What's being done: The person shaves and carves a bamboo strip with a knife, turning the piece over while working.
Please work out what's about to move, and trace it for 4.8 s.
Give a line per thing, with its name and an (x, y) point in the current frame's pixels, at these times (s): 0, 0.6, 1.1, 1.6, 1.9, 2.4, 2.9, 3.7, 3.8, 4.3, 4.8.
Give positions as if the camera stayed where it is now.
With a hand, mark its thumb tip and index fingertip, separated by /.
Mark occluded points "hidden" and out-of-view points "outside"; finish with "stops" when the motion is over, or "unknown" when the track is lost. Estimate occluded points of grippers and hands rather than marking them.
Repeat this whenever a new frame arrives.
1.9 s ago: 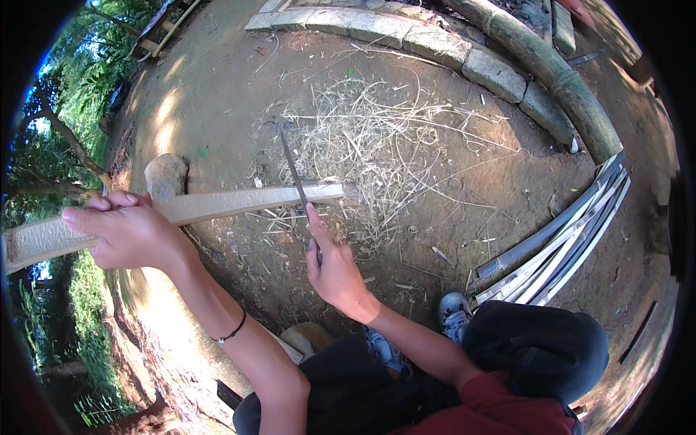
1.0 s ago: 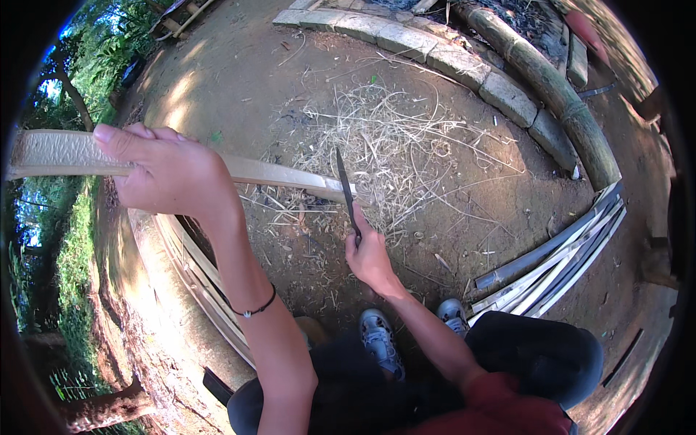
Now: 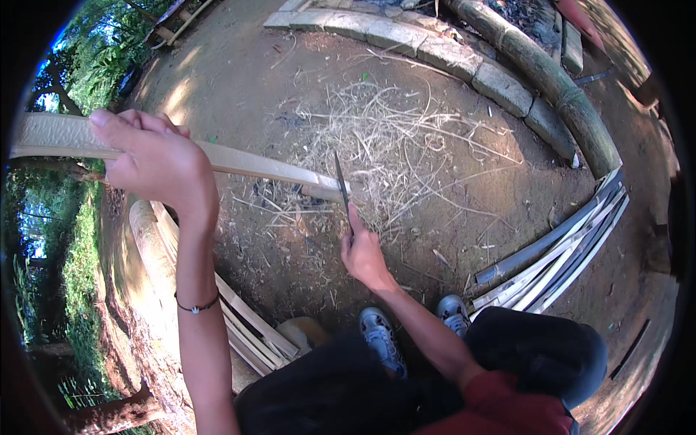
long bamboo strip: (217, 158) (210, 168) (213, 164) (220, 161) (220, 155) (223, 128) (197, 161) (151, 109) (164, 79) (176, 76) (162, 113)
large knife with wooden handle: (346, 202) (328, 201) (336, 201) (360, 214) (367, 225) (375, 221) (396, 207) (346, 180) (346, 172) (348, 174) (337, 189)
left hand: (99, 120)/(148, 135) (96, 135)/(143, 144) (97, 130)/(145, 142) (103, 124)/(143, 136) (92, 135)/(135, 127) (133, 68)/(160, 73) (122, 84)/(138, 81) (148, 80)/(157, 87) (157, 56)/(161, 70) (167, 50)/(176, 59) (135, 77)/(153, 72)
right hand: (350, 245)/(352, 208) (343, 242)/(344, 202) (347, 247)/(351, 208) (357, 250)/(364, 216) (360, 236)/(361, 234) (372, 237)/(366, 240) (392, 214)/(384, 230) (353, 197)/(342, 222) (351, 195)/(340, 220) (354, 198)/(344, 223) (334, 213)/(334, 234)

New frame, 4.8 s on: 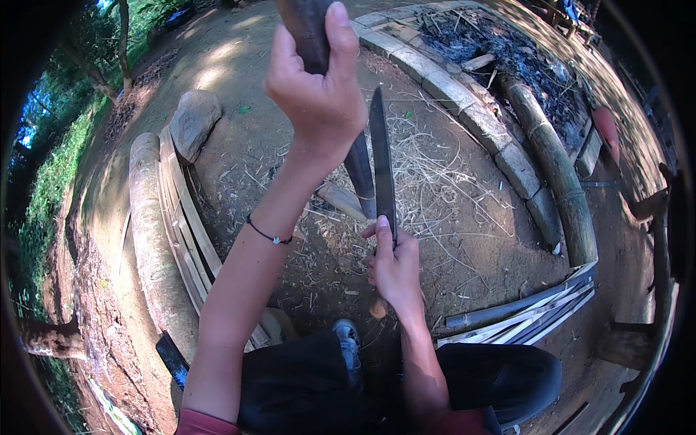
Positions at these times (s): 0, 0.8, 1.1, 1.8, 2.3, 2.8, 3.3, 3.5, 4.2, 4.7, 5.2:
long bamboo strip: (315, 60) (381, 170) (391, 160) (383, 154) (371, 153) (377, 153) (363, 154) (357, 153) (358, 151) (327, 144) (339, 135)
large knife with wooden handle: (385, 201) (385, 203) (386, 200) (384, 212) (371, 204) (379, 212) (367, 209) (378, 227) (377, 241) (369, 243) (367, 249)
left hand: (324, 13)/(326, 20) (358, 41)/(335, 72) (362, 46)/(345, 78) (348, 28)/(338, 59) (340, 34)/(319, 67) (352, 28)/(331, 75) (330, 23)/(317, 75) (312, 29)/(301, 78) (308, 21)/(304, 72) (271, 29)/(264, 65) (301, 15)/(288, 51)
right hand: (379, 220)/(365, 238) (375, 223)/(363, 260) (378, 222)/(369, 257) (377, 229)/(370, 259) (368, 229)/(360, 262) (371, 233)/(362, 260) (365, 236)/(356, 262) (370, 241)/(361, 265) (366, 251)/(357, 268) (365, 253)/(357, 268) (361, 261)/(359, 274)

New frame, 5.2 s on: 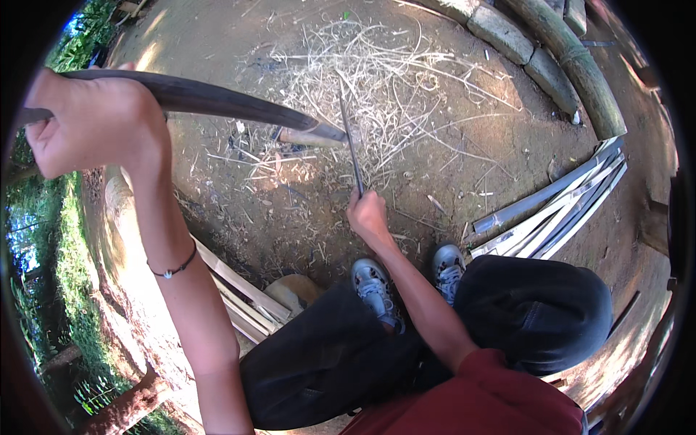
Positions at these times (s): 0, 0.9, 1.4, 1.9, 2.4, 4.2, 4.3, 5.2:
long bamboo strip: (190, 96) (88, 48) (104, 29) (99, 33) outside hidden hidden (109, 172)
large knife with wooden handle: (357, 174) (385, 157) (443, 121) (415, 95) hidden (422, 21) (414, 60) (391, 146)
right hand: (355, 190)/(359, 204) (379, 171)/(384, 191) (417, 135)/(430, 159) (382, 114)/(402, 147) unknown

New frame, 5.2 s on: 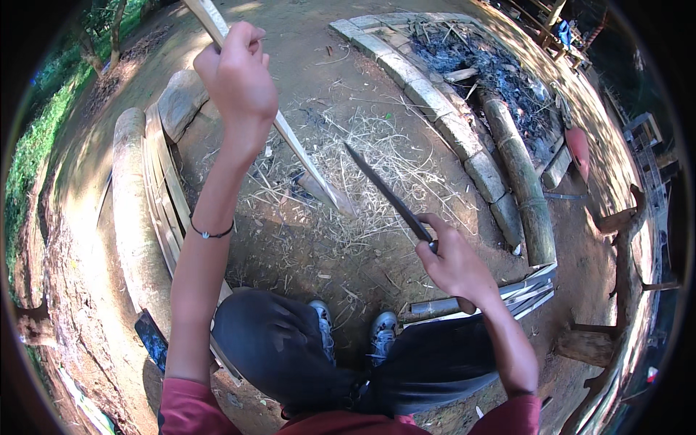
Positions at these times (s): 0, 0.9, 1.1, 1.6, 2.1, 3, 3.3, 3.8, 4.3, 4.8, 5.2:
long bamboo strip: (280, 122) (287, 154) (307, 166) (292, 167) (285, 166) (308, 167) (309, 168) (251, 143) (240, 129) (226, 119) (260, 110)
large knife with wooden handle: (411, 220) (326, 206) (347, 230) (343, 226) (328, 216) (338, 209) (340, 209) (341, 222) (351, 223) (332, 219) (332, 225)
left hand: (246, 28)/(243, 62) (251, 61)/(246, 95) (275, 67)/(281, 93) (254, 76)/(271, 91) (258, 78)/(250, 98) (290, 98)/(254, 130) (293, 106)/(260, 136) (296, 119)/(264, 151) (319, 129)/(286, 155) (279, 110)/(245, 150) (225, 69)/(266, 89)
right hand: (422, 242)/(418, 219) (322, 258)/(342, 214) (336, 263)/(353, 235) (336, 257)/(355, 225) (326, 257)/(341, 220) (334, 258)/(347, 219) (338, 253)/(352, 215) (337, 255)/(350, 223) (345, 250)/(359, 224) (331, 248)/(344, 215) (330, 251)/(341, 221)

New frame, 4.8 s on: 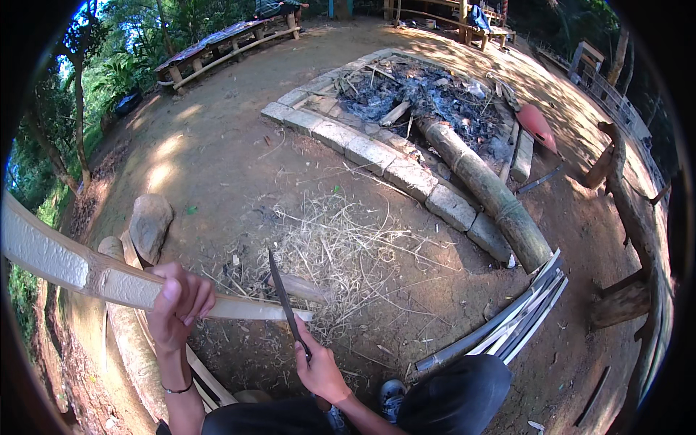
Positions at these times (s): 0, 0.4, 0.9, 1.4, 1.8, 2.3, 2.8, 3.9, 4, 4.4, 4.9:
long bamboo strip: (141, 290) (166, 272) (149, 290) (143, 265) (130, 270) (135, 261) (155, 275) (155, 281) (158, 280) (138, 237) (137, 233)
large knife with wooden handle: (291, 321) (296, 324) (288, 324) (281, 312) (278, 309) (296, 316) (302, 322) (291, 324) (288, 321) (293, 314) (258, 287)
left hand: (170, 276)/(168, 305) (128, 250)/(166, 251) (108, 286)/(152, 283) (147, 263)/(185, 268) (141, 271)/(181, 271) (139, 262)/(184, 261) (117, 271)/(163, 261) (88, 253)/(123, 254) (67, 257)/(106, 254) (102, 207)/(140, 220) (100, 202)/(132, 218)
right hand: (299, 346)/(301, 314) (301, 348)/(303, 318) (292, 347)/(296, 310) (292, 348)/(291, 313) (288, 341)/(290, 304) (297, 344)/(304, 311) (301, 341)/(309, 312) (286, 339)/(295, 311) (283, 339)/(293, 307) (291, 328)/(296, 304) (265, 307)/(259, 268)

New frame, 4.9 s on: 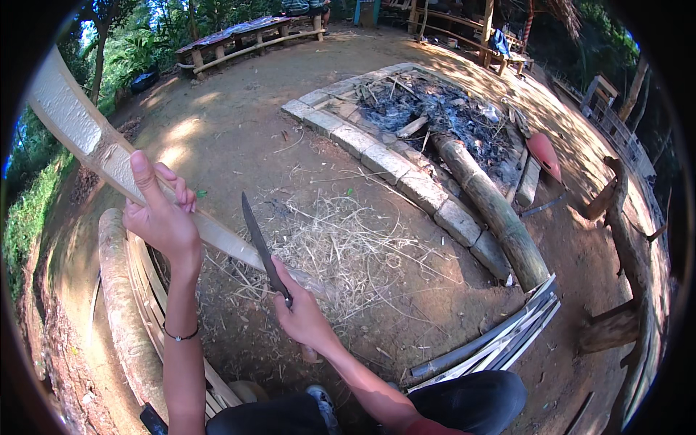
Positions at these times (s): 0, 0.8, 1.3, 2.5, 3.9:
long bamboo strip: (169, 196) (158, 209) (159, 217) (173, 228) (165, 224)
large knife with wooden handle: (274, 274) (294, 291) (294, 294) (286, 291) (288, 292)
left hand: (134, 154)/(164, 179) (119, 169)/(152, 188) (119, 174)/(160, 197) (124, 186)/(164, 203) (116, 184)/(162, 206)
right hand: (279, 295)/(278, 254) (298, 306)/(298, 277) (297, 309)/(297, 278) (291, 319)/(294, 286) (295, 321)/(298, 287)

